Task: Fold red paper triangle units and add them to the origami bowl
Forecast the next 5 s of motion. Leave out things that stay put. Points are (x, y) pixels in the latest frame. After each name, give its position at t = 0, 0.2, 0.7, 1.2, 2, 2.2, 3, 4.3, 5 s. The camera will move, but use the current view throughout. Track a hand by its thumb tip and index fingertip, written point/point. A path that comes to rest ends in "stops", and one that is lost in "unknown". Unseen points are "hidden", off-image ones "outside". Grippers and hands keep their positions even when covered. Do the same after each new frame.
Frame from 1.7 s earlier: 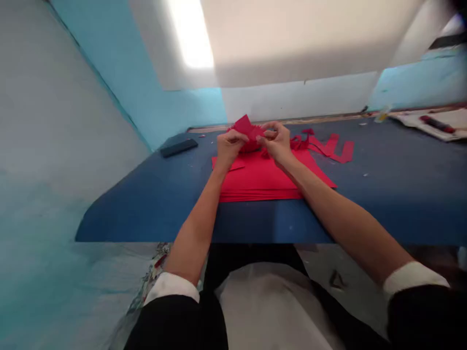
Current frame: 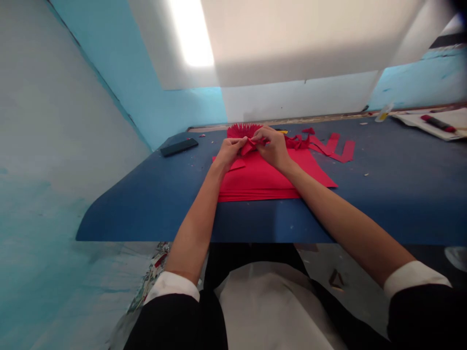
small folded red paper piece: (248, 146) (248, 146) (248, 147) (250, 148) (251, 143) (255, 144) (254, 149) (254, 142) (258, 141)
right hand: (253, 142)/(254, 144) (254, 144)/(255, 146) (258, 146)/(256, 149) (256, 146)/(257, 148) (253, 134)/(258, 139) (258, 125)/(261, 139) (249, 138)/(258, 145) (248, 132)/(256, 142) (256, 137)/(256, 140)

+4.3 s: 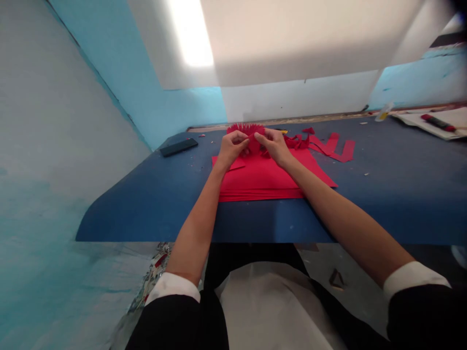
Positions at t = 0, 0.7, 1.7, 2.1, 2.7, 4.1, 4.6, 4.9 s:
left hand: (256, 137)/(246, 141) (254, 137)/(250, 139) (256, 141)/(249, 143) (248, 140)/(243, 143) (247, 139)/(243, 142) (253, 146)/(248, 140) (254, 144)/(249, 140) (250, 132)/(247, 140)
right hand: (248, 132)/(255, 142) (256, 137)/(256, 139) (249, 145)/(260, 148) (249, 141)/(251, 145) (251, 142)/(250, 142) stops

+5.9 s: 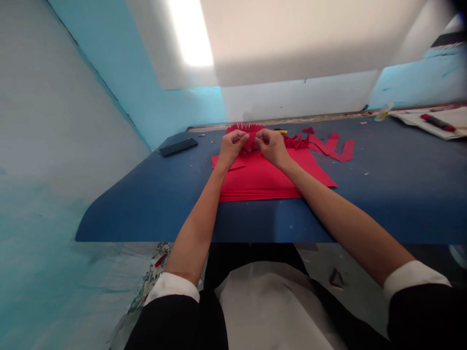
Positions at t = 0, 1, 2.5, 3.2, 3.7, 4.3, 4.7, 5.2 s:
left hand: (253, 132)/(248, 139) (249, 144)/(250, 139) (250, 130)/(243, 140) (258, 138)/(251, 140) (252, 133)/(248, 137) (253, 131)/(248, 140) (260, 137)/(251, 144) (258, 142)/(254, 144)
right hand: (255, 140)/(257, 143) (256, 143)/(254, 140) (250, 138)/(252, 132) (255, 132)/(260, 136) (256, 135)/(261, 139) (251, 137)/(262, 140) (248, 134)/(261, 143) (244, 137)/(258, 141)

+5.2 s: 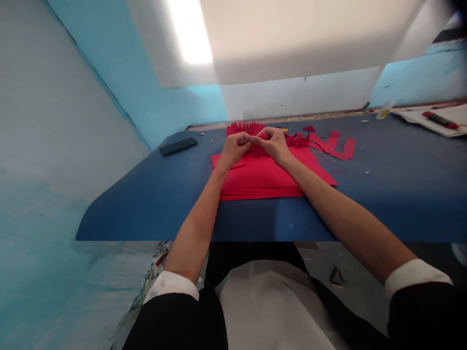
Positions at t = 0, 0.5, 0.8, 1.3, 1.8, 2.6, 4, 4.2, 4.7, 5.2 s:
small folded red paper piece: (255, 144) (256, 143) (257, 142) (258, 139) (250, 132) (256, 134) (252, 138) (253, 139) (251, 141) (251, 142)
left hand: (258, 140)/(254, 143) (260, 139)/(253, 143) (261, 138)/(252, 144) (261, 137)/(252, 143) (250, 127)/(246, 138) (260, 137)/(251, 144) unknown
right hand: (244, 135)/(258, 140) (246, 132)/(262, 141) (251, 127)/(262, 140) (255, 122)/(267, 140) (248, 136)/(251, 140) (250, 129)/(259, 134) (250, 135)/(254, 135) (250, 134)/(255, 135) (246, 138)/(254, 142) (253, 145)/(255, 146)

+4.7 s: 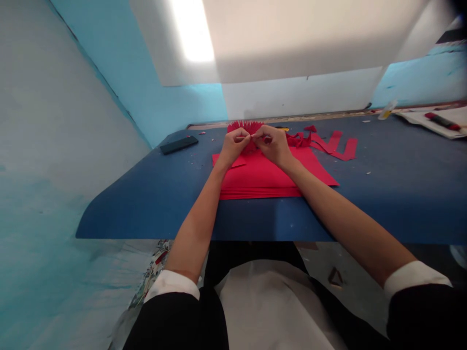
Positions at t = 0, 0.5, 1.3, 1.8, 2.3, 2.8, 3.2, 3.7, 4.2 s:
left hand: (256, 132)/(248, 141) (256, 132)/(247, 144) (256, 132)/(249, 141) (251, 140)/(247, 143) (250, 141)/(247, 145) (248, 145)/(249, 146) (248, 142)/(247, 145) stops
right hand: (247, 137)/(254, 141) (253, 144)/(256, 145) (246, 136)/(258, 141) (246, 144)/(255, 142) (253, 143)/(258, 147) (256, 147)/(259, 151) (254, 147)/(258, 152) (254, 142)/(253, 143) (247, 142)/(255, 146)

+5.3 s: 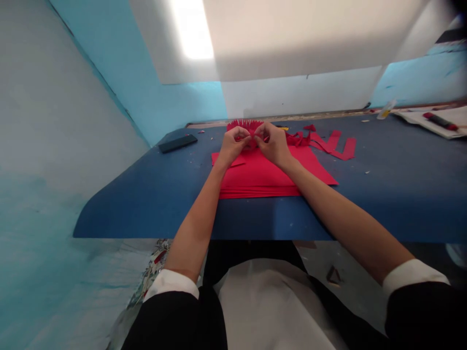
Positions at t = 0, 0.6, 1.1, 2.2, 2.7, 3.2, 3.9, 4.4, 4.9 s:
left hand: (259, 132)/(248, 137) (255, 135)/(245, 139) (254, 136)/(246, 136) (252, 140)/(246, 140) (253, 137)/(245, 142) (246, 134)/(241, 139) (243, 118)/(246, 130) (249, 132)/(245, 134) (253, 136)/(247, 139)

